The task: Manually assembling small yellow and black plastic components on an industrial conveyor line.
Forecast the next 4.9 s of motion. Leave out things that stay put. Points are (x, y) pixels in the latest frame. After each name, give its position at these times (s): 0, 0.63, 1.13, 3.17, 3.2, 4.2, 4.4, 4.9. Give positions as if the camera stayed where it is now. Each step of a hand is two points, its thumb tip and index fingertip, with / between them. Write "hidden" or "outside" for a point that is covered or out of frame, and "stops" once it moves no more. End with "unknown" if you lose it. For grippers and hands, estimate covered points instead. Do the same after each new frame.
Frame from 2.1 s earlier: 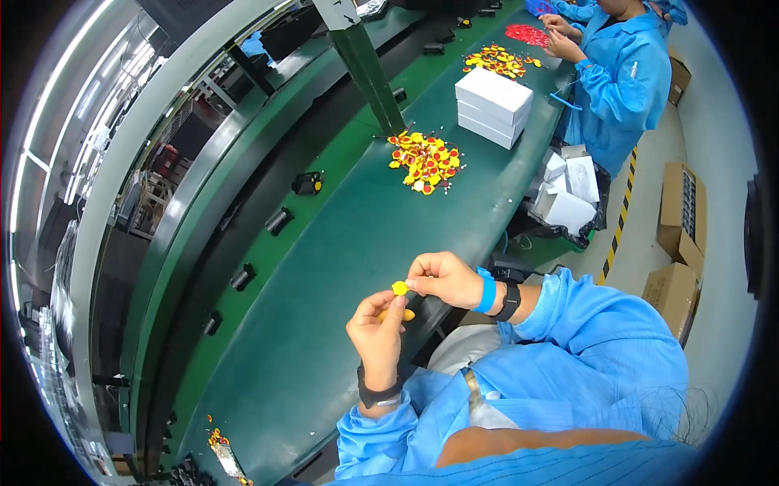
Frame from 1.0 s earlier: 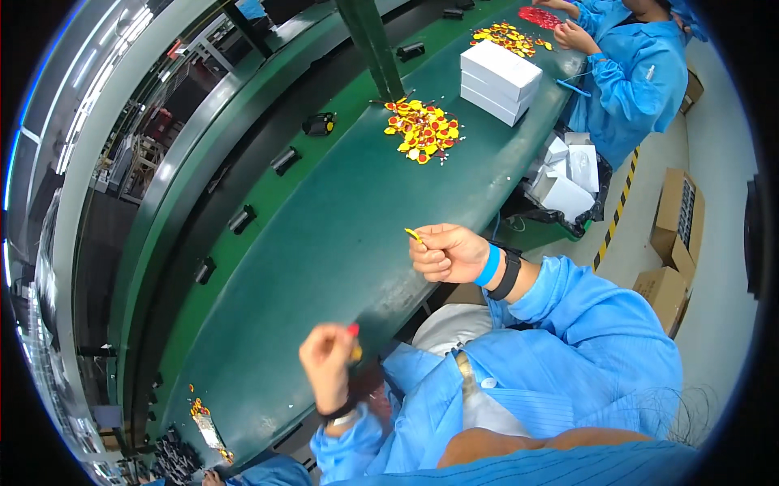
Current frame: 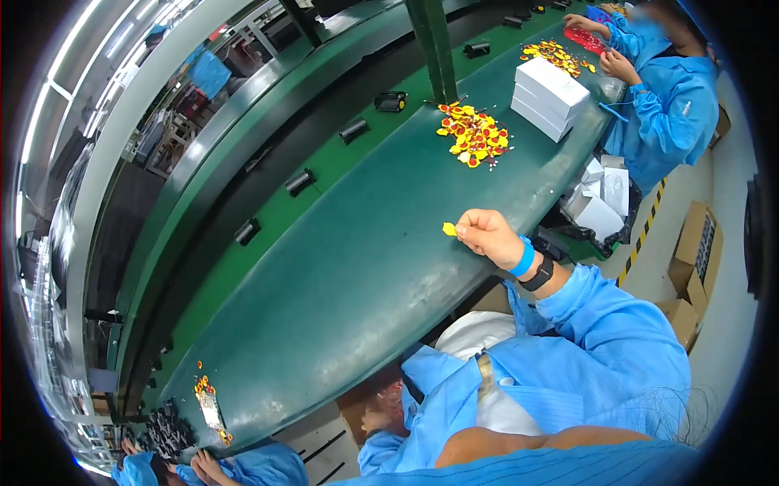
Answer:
yellow hexagonal piece with wire: (449, 228) (457, 224) (455, 231) (432, 277) (432, 277) (435, 279) (438, 276) (445, 270)
black plastic housing: (247, 231) (247, 231) (268, 216) (422, 269) (422, 270) (453, 263) (464, 260) (479, 243)
left hand: (375, 408)/(373, 417) (308, 324)/(310, 317) (270, 219)/(273, 218) (430, 291)/(417, 290) (431, 291)/(417, 290) (436, 294)/(423, 296) (434, 300)/(423, 300) (438, 289)/(429, 286)
right hand: (458, 229)/(462, 238) (461, 234)/(465, 234) (463, 237)/(466, 239) (444, 274)/(449, 278) (443, 275)/(449, 278) (432, 293)/(432, 277) (430, 296)/(443, 286) (438, 283)/(442, 273)

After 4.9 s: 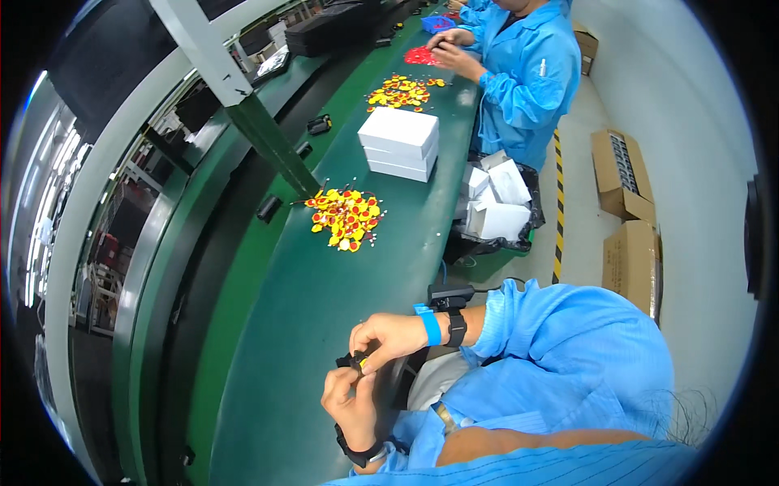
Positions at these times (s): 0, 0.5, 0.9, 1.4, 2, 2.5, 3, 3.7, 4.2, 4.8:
yellow hexagonal piece with wire: (364, 362) (340, 352) (213, 332) (209, 321) hidden hidden hidden hidden hidden hidden
black plastic housing: (354, 361) (344, 325) (209, 321) (194, 336) stops
yellow hexagonal piece with wire: hidden hidden hidden hidden hidden hidden (334, 294) (341, 371) (356, 364) (352, 360)
left hand: (372, 374)/(362, 376) (341, 365)/(335, 369) (218, 346)/(212, 344) (244, 356)/(241, 344) (355, 416)/(364, 414) (357, 406)/(366, 401) (348, 389)/(346, 376) (343, 373)/(340, 369) (355, 372)/(345, 364) (351, 368)/(350, 364)
right hand: (367, 372)/(368, 359) (355, 349)/(337, 322) (382, 300)/(376, 286) (381, 295)/(376, 291) (382, 219)/(379, 208) (362, 207)/(360, 205) (347, 272)/(336, 273) (355, 354)/(352, 353) (359, 356)/(367, 361) (357, 352)/(365, 356)

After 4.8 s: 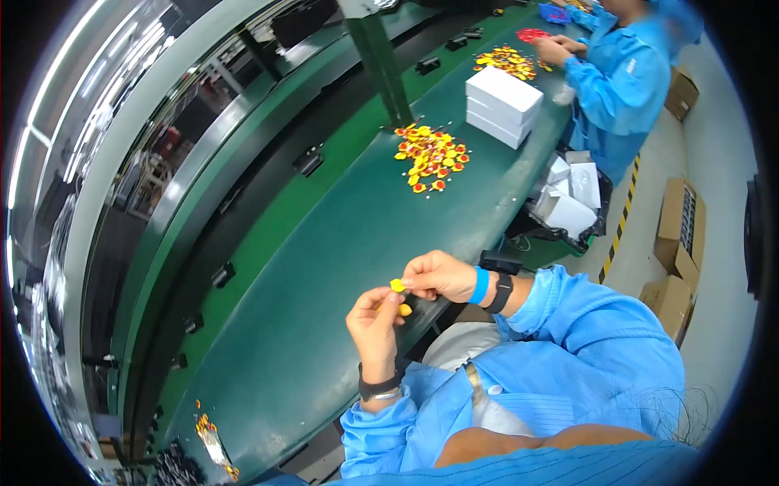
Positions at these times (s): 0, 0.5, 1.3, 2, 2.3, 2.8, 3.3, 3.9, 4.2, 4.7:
yellow hexagonal piece with wire: (397, 286) (415, 252) (407, 271) (407, 271) (409, 268) (397, 265) (398, 259) (408, 273) (390, 308) (380, 320)
black plastic housing: (191, 321) (191, 321) (191, 321) (191, 321) (191, 321) (216, 278) (227, 239) (353, 289) (376, 308) (370, 312)
left hand: (393, 293)/(394, 290) (361, 380)/(360, 381) (383, 410)/(381, 411) (355, 421)/(360, 428) (272, 443)/(281, 456) (215, 291)/(220, 294) (229, 258)/(231, 261) (370, 300)/(366, 298) (392, 313)/(385, 306) (397, 319)/(386, 314)
right hand: (404, 280)/(410, 287) (423, 258)/(428, 266) (427, 261)/(433, 266) (427, 260)/(433, 264) (431, 258)/(436, 263) (428, 282)/(433, 281) (428, 284)/(433, 282) (427, 269)/(430, 274) (412, 294)/(416, 300) (404, 303)/(414, 308)

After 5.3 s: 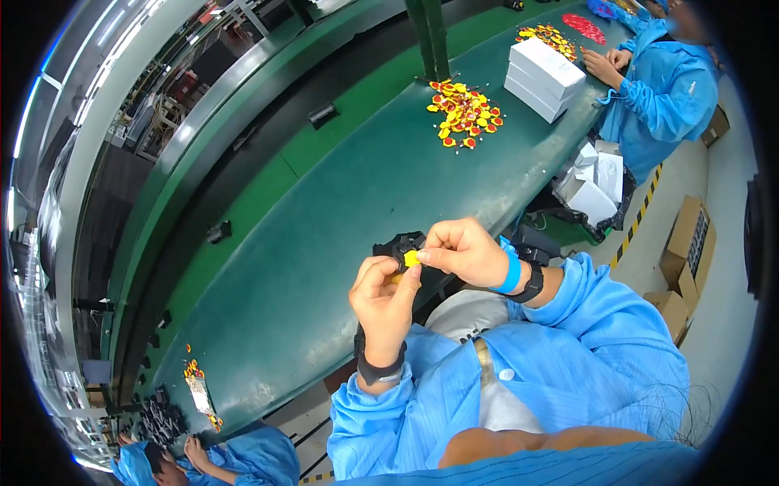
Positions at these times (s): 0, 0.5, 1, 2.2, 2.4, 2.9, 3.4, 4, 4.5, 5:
yellow hexagonal piece with wire: (411, 258) (413, 264) (378, 224) (318, 118) stops
black plastic housing: (400, 249) (397, 251) (367, 212) (307, 119) stops
yellow hexagonal piece with wire: hidden hidden hidden hidden hidden (436, 116) (423, 119) (410, 241) (429, 242) (427, 235)
left hand: (416, 269)/(405, 265) (417, 274)/(406, 273) (380, 244)/(372, 241) (371, 283)/(372, 274) (371, 283)/(372, 275) (373, 276)/(377, 271) (375, 264)/(379, 259) (409, 245)/(409, 238) (424, 251)/(422, 248) (422, 242)/(422, 240)
right hand: (422, 254)/(432, 263) (419, 267)/(422, 255) (411, 244)/(398, 205) (428, 110)/(435, 96) (430, 124)/(432, 116) (452, 119)/(440, 110) (448, 114)/(438, 109) (432, 232)/(425, 237) (441, 243)/(443, 246) (441, 236)/(441, 241)

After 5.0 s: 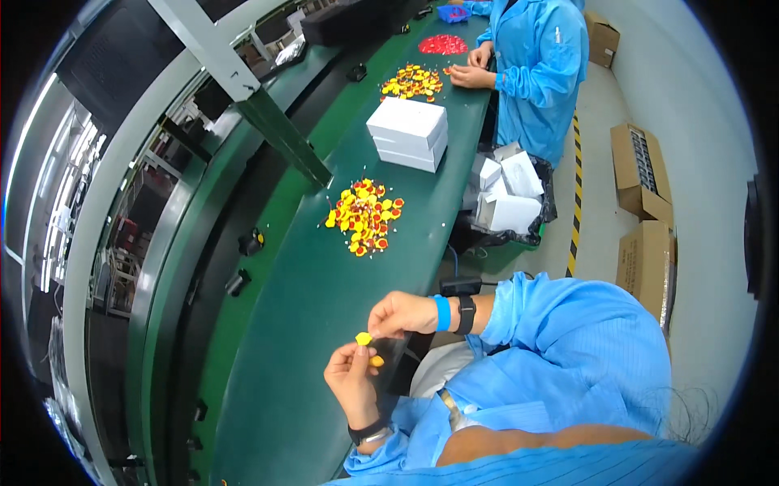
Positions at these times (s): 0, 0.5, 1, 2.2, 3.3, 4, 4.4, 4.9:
yellow hexagonal piece with wire: (363, 339) (367, 351) (370, 321) (363, 322) (357, 344) (356, 350) stops
left hand: (361, 347)/(361, 344) (362, 356)/(363, 354) (372, 464)/(374, 462) (378, 458)/(376, 462) (335, 413)/(341, 427) unknown
right hand: (374, 335)/(377, 338) (376, 346)/(380, 348) (377, 312)/(382, 319) (371, 317)/(373, 320) (367, 341)/(371, 339) (366, 347)/(369, 345) stops

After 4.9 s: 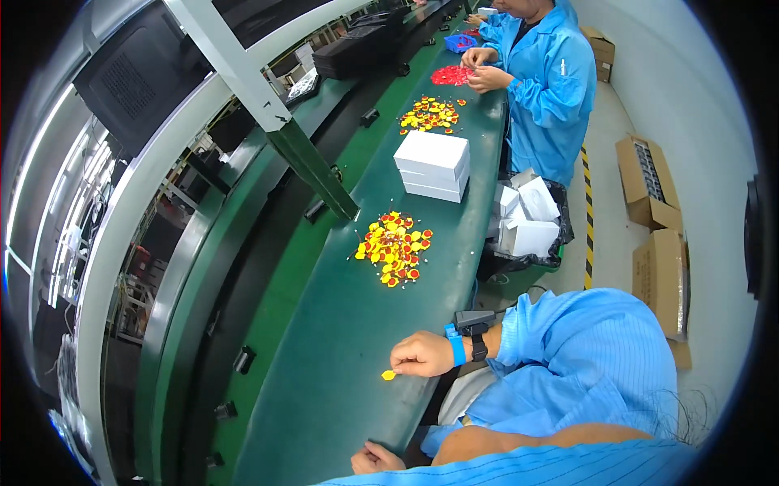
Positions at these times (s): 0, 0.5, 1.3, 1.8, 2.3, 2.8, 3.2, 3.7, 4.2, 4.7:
yellow hexagonal piece with wire: (388, 375) (389, 374) (395, 371) (394, 371) (396, 370) (397, 365) (388, 361) (398, 335) (394, 338) (393, 339)
right hand: (400, 371)/(402, 368) (400, 370)/(403, 366) (405, 365)/(407, 363) (404, 366)/(407, 363) (405, 364)/(407, 362) (407, 358)/(410, 358) (399, 351)/(401, 352) (405, 327)/(411, 329) (401, 334)/(406, 332) (400, 335)/(405, 334)

